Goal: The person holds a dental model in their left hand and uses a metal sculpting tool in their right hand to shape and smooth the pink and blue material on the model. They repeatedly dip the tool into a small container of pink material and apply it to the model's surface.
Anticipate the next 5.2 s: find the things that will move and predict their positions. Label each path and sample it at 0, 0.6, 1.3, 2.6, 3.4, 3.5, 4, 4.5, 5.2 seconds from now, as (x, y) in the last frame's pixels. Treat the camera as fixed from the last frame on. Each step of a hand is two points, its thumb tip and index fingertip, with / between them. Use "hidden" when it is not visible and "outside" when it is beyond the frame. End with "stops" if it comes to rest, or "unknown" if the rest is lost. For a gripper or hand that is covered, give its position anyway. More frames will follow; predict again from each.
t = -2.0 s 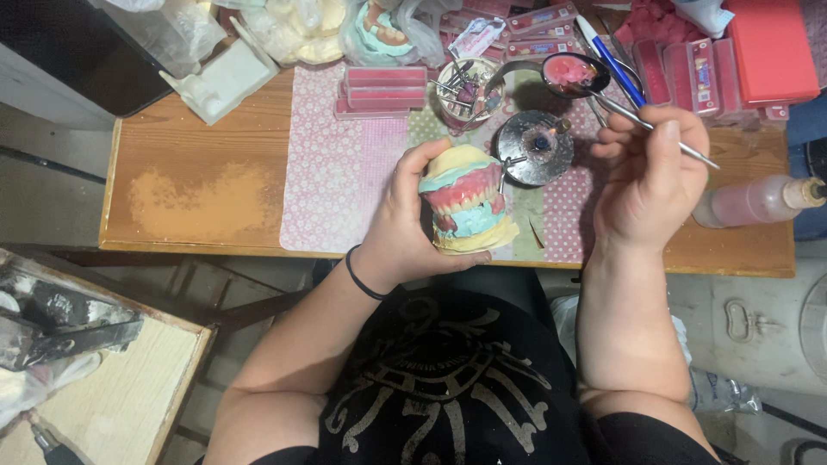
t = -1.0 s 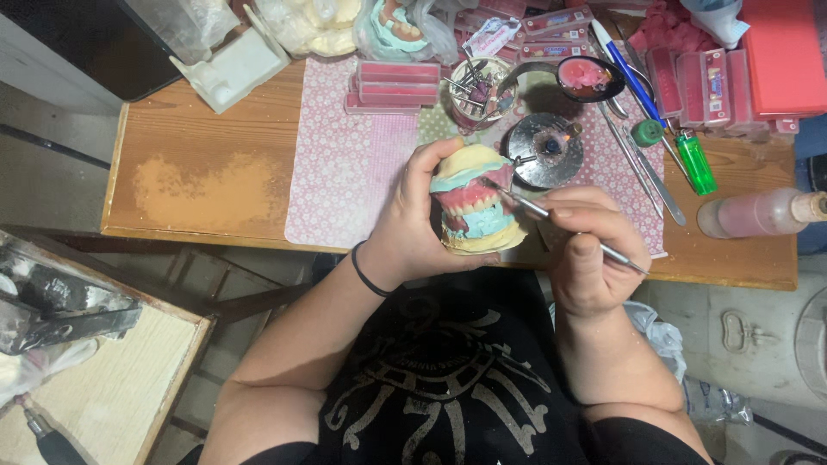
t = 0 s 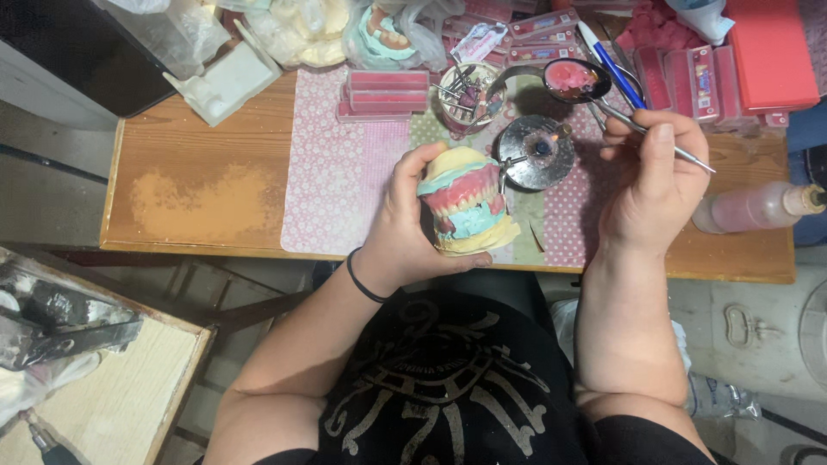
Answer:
dental model with teeth and pink gums: (467, 200) (467, 202) (469, 204) (469, 205) (464, 204) (464, 205) (463, 201) (463, 199) (465, 219)
metal sculpting tool: (646, 132) (558, 223) (561, 219) (561, 234) (553, 235) (569, 221) (619, 158) stops
left hand: (486, 264)/(434, 148) (492, 263)/(438, 149) (495, 266)/(442, 151) (492, 264)/(444, 151) (483, 270)/(432, 151) (482, 269)/(432, 150) (464, 270)/(439, 155) (430, 206)/(451, 138) (429, 214)/(456, 147)
right hand: (662, 124)/(644, 122) (572, 237)/(551, 221) (582, 229)/(553, 213) (578, 253)/(553, 233) (569, 257)/(548, 233) (583, 239)/(562, 216) (647, 146)/(620, 152) (658, 147)/(628, 151) (650, 151)/(628, 157)

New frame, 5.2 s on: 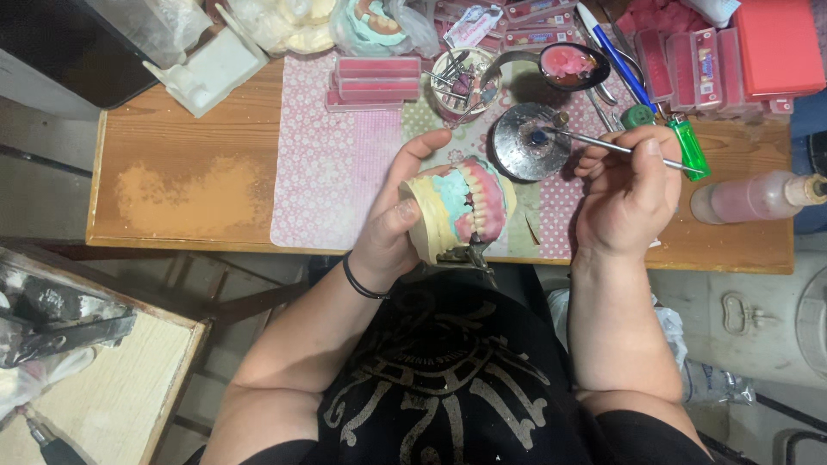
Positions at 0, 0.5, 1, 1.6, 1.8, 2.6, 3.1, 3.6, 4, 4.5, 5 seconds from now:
metal sculpting tool: (620, 150) (570, 203) (582, 216) (654, 111) (655, 112) (568, 196) (566, 211) (561, 220) (540, 243) (540, 271) (618, 150)
right hand: (649, 141)/(626, 147) (610, 201)/(579, 196) (612, 221)/(585, 217) (685, 98)/(643, 97) (685, 104)/(650, 99) (607, 193)/(569, 187) (613, 206)/(567, 203) (602, 232)/(558, 213) (546, 288)/(528, 237) (535, 327)/(523, 270) (646, 138)/(615, 136)

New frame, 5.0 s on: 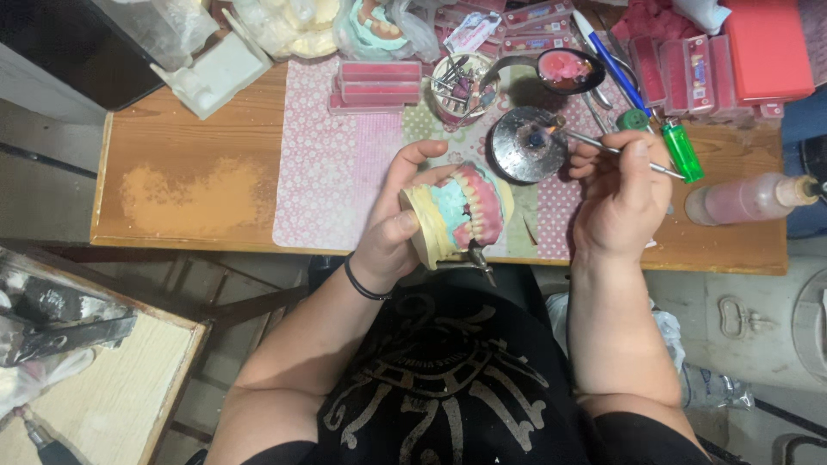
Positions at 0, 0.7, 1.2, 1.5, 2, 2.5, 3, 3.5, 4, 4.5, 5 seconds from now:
metal sculpting tool: (614, 152) (613, 150) (647, 114) (648, 118) (565, 207) (573, 215) (585, 218) (560, 208) (549, 240) (544, 259) (603, 156)
left hand: (416, 220)/(441, 147) (419, 230)/(439, 149) (422, 230)/(440, 150) (421, 231)/(441, 151) (418, 238)/(442, 150) (417, 238)/(441, 149) (421, 238)/(445, 157) (419, 238)/(441, 150) (413, 237)/(431, 152) (408, 233)/(424, 151) (409, 222)/(426, 147)
right hand: (641, 140)/(611, 139) (648, 145)/(617, 141) (676, 105)/(647, 105) (680, 112)/(648, 113) (609, 199)/(576, 199) (609, 214)/(579, 211) (615, 218)/(590, 217) (611, 208)/(568, 204) (590, 271)/(544, 239) (561, 309)/(533, 260) (635, 148)/(604, 146)

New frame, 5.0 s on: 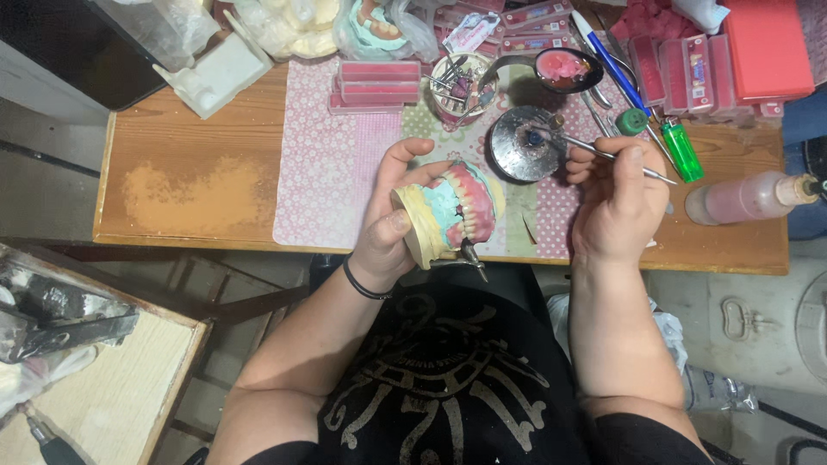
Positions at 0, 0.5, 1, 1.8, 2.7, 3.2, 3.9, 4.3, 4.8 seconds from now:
dental model with teeth and pink gums: (448, 214) (454, 217) (457, 223) (456, 230) stops
metal sculpting tool: (603, 155) (609, 156) (609, 157) (573, 201) (579, 193) (607, 144) (607, 148) (595, 182) (572, 209)
left hand: (409, 220)/(426, 146) (417, 220)/(437, 148) (423, 229)/(442, 153) (420, 236)/(443, 157) (423, 237)/(444, 155) (423, 235)/(443, 156) (424, 239)/(443, 156) (421, 241)/(443, 157) (421, 247)/(442, 159)
right hand: (635, 147)/(604, 145) (638, 149)/(610, 146) (635, 151)/(608, 147) (603, 196)/(568, 199) (607, 187)/(573, 194) (645, 138)/(612, 136) (640, 141)/(610, 142) (630, 174)/(594, 173) (598, 202)/(567, 202)

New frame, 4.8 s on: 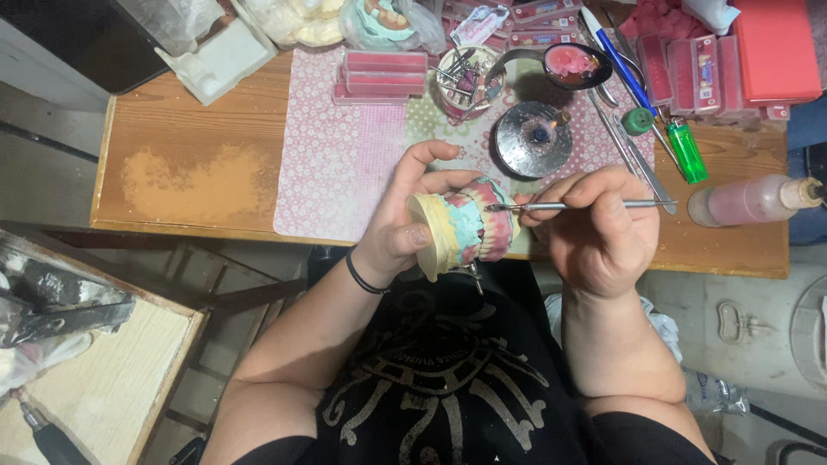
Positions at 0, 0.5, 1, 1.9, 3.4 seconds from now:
metal sculpting tool: (581, 205) (574, 205) (567, 203) (557, 240) (542, 279)
right hand: (608, 199)/(575, 199) (605, 197)/(572, 200) (598, 197)/(562, 194) (589, 267)/(550, 234) (530, 326)/(521, 283)

